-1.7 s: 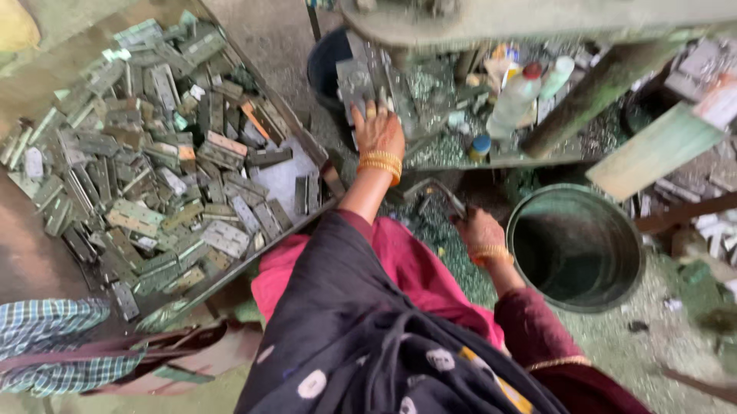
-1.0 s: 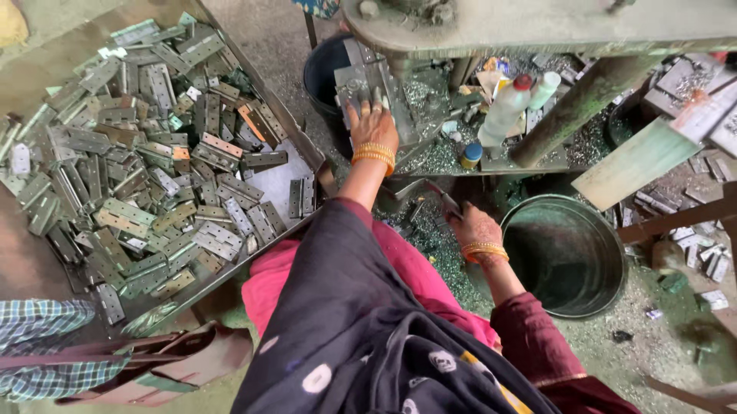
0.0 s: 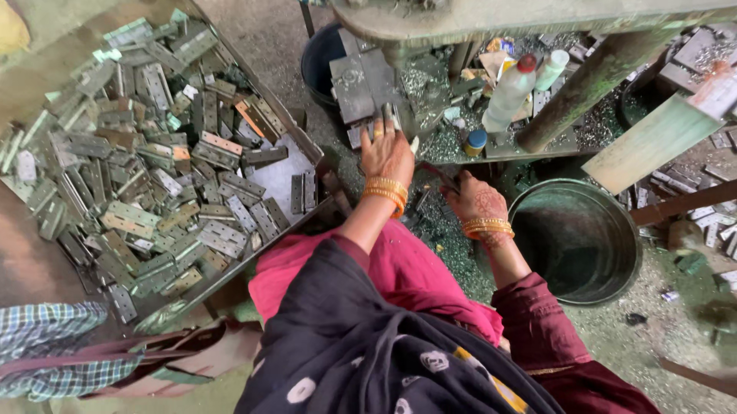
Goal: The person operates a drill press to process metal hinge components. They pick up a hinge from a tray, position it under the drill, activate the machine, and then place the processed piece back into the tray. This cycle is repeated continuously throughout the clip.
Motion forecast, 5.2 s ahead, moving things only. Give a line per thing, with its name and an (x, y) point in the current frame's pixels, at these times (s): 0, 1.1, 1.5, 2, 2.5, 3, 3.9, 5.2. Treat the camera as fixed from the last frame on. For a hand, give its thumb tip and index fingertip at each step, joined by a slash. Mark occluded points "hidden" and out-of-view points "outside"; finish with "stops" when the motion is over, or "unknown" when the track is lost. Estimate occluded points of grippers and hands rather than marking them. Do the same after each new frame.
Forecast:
bent metal drill press lever: (438, 174) (441, 182) stops
steel butt hinge: (389, 113) (380, 94) (378, 91) (377, 93) (374, 92) stops
left hand: (404, 140)/(394, 130) (399, 114)/(386, 106) (391, 117)/(385, 111) (390, 117)/(384, 110) (387, 116)/(381, 109) (387, 113)/(381, 105) (390, 122)/(389, 117) (386, 124)/(383, 117)
right hand: (446, 190)/(463, 185) (448, 202)/(462, 201) (447, 202)/(468, 206) (447, 201)/(466, 203) (450, 204)/(465, 202) (450, 203)/(465, 199) (445, 208)/(462, 210) (448, 204)/(463, 204)

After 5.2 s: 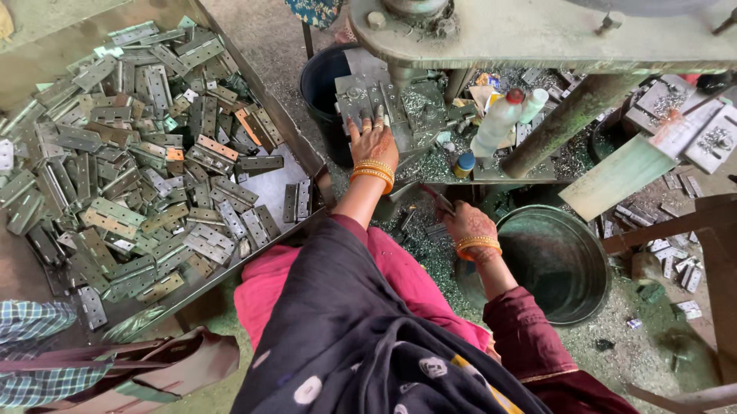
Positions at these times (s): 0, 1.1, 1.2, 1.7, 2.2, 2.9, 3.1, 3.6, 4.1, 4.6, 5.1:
bent metal drill press lever: (435, 197) (434, 201) (431, 200) (434, 197) (425, 179) (426, 164) (421, 160) (435, 168) (439, 181) (439, 200) (439, 195)
steel butt hinge: (371, 106) (373, 100) (371, 99) (367, 86) (337, 147) hidden hidden hidden hidden hidden hidden
steel butt hinge: hidden hidden hidden hidden hidden hidden hidden (299, 198) (397, 112) (386, 96) (383, 91)
left hand: (385, 135)/(382, 128) (387, 123)/(384, 115) (387, 120)/(384, 113) (385, 118)/(380, 109) (350, 169)/(348, 149) (274, 216)/(261, 209) (280, 217)/(279, 216) (300, 204)/(304, 194) (419, 156)/(412, 142) (411, 138)/(393, 134) (397, 132)/(392, 122)
right hand: (442, 215)/(456, 216) (441, 216)/(456, 217) (441, 220)/(454, 218) (441, 218)/(453, 219) (456, 205)/(463, 189) (466, 160)/(469, 157) (463, 161)/(467, 158) (463, 168)/(471, 172) (456, 191)/(468, 187) (453, 231)/(465, 228) (449, 222)/(464, 220)

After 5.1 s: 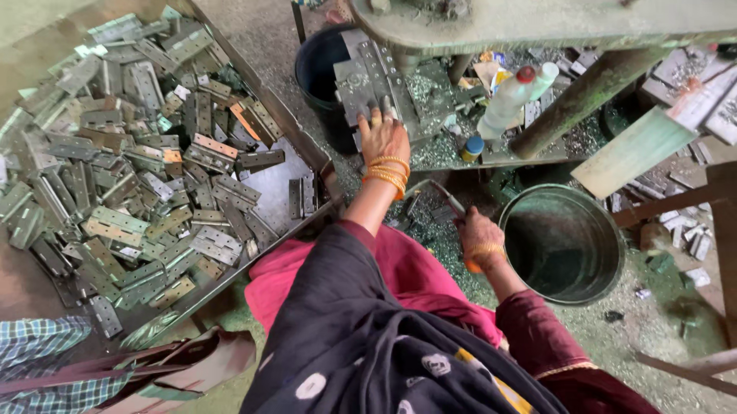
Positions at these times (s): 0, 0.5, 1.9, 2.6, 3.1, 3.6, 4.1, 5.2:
bent metal drill press lever: (443, 192) (444, 201) (440, 177) (443, 198) (441, 199) (441, 196) (439, 200) (447, 193)
steel butt hinge: (381, 87) (380, 107) (397, 130) (387, 121) (385, 118) (382, 113) (378, 112) (380, 90)
left hand: (398, 130)/(392, 119) (395, 132)/(389, 124) (411, 153)/(391, 135) (406, 140)/(391, 129) (406, 139)/(387, 129) (396, 136)/(387, 125) (392, 134)/(388, 128) (399, 120)/(396, 102)
right hand: (455, 219)/(470, 217) (457, 222)/(471, 219) (452, 194)/(471, 184) (454, 221)/(467, 218) (446, 218)/(459, 217) (448, 218)/(463, 217) (446, 221)/(462, 218) (459, 220)/(470, 215)

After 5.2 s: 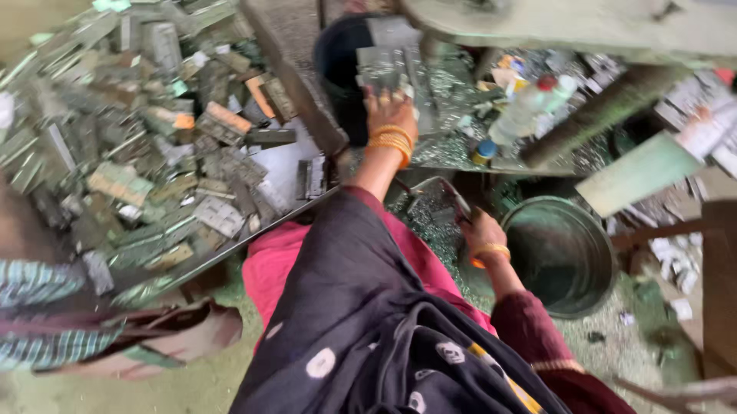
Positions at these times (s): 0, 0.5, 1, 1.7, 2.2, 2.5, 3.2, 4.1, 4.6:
bent metal drill press lever: (449, 190) (435, 153) (436, 154) (441, 165) (444, 181) (445, 194) stops
steel butt hinge: (394, 80) (281, 187) hidden hidden hidden hidden hidden hidden hidden
steel butt hinge: (309, 178) (309, 178) (309, 178) (390, 124) (395, 91) (394, 86) (397, 87) (393, 86) (392, 84)
left hand: (410, 112)/(409, 95) (297, 189)/(286, 181) (282, 178)/(279, 170) (388, 132)/(381, 107) (420, 134)/(402, 123) (418, 131)/(397, 121) (419, 129)/(403, 115) (400, 118)/(395, 110) (399, 118)/(390, 107)
right hand: (459, 218)/(470, 214) (471, 146)/(477, 146) (473, 155)/(479, 159) (459, 178)/(472, 171) (453, 205)/(468, 199) (448, 219)/(463, 218) (454, 209)/(467, 208) (451, 215)/(462, 211) (449, 214)/(461, 211)

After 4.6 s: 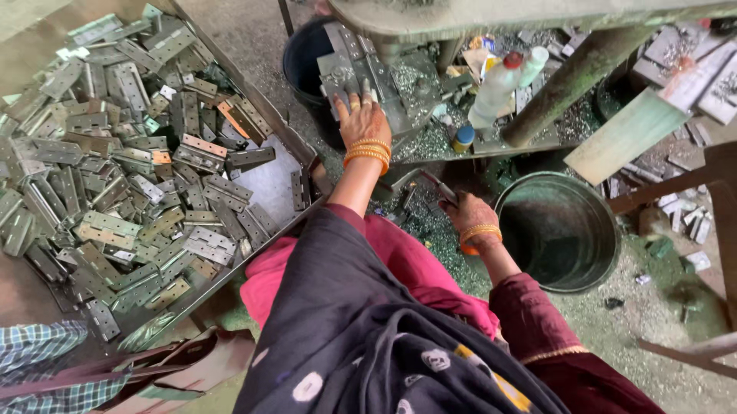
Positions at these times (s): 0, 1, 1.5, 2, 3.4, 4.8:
steel butt hinge: (368, 78) (368, 77) (359, 83) (362, 74) (386, 113) (376, 102)
left hand: (380, 112)/(371, 102) (379, 109)/(373, 96) (375, 113)/(370, 103) (374, 97)/(367, 83) (398, 137)/(389, 124) (393, 124)/(379, 115)
right hand: (443, 204)/(456, 200) (441, 203)/(457, 201) (441, 210)/(454, 208) (442, 213)/(457, 214) (448, 185)/(460, 169) (439, 206)/(453, 206)

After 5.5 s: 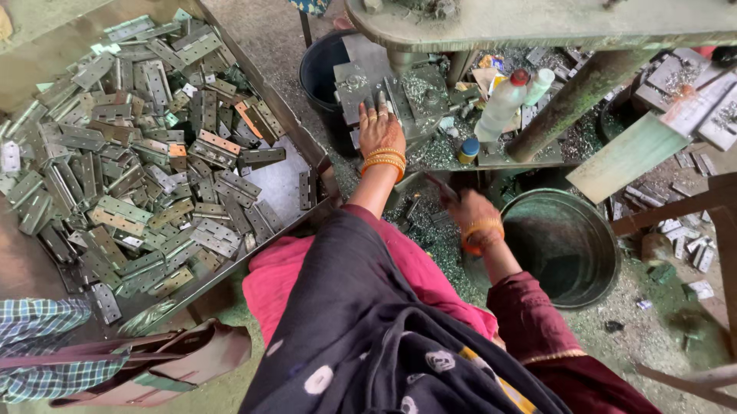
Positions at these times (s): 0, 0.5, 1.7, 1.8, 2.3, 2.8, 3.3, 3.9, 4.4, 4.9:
bent metal drill press lever: (439, 184) (437, 190) (437, 183) (431, 178) (435, 193) (418, 158) (413, 154) (420, 156) (429, 181) (424, 191)
steel butt hinge: (382, 98) (379, 94) (371, 85) (370, 87) (365, 95) (217, 229) hidden hidden hidden hidden
steel butt hinge: hidden hidden hidden hidden hidden hidden (263, 184) (254, 202) (366, 106) (371, 95)
left hand: (395, 122)/(386, 111) (390, 114)/(381, 103) (385, 107)/(378, 95) (384, 113)/(379, 104) (386, 122)/(383, 103) (244, 228)/(223, 220) (269, 190)/(267, 191) (254, 213)/(248, 205) (369, 129)/(365, 110) (385, 137)/(378, 131)
right hand: (443, 201)/(458, 199) (443, 210)/(457, 209) (441, 199)/(458, 200) (440, 197)/(457, 199) (444, 218)/(457, 215) (451, 151)/(459, 157) (456, 149)/(463, 155) (459, 158)/(463, 159) (441, 201)/(458, 195) (434, 216)/(450, 208)

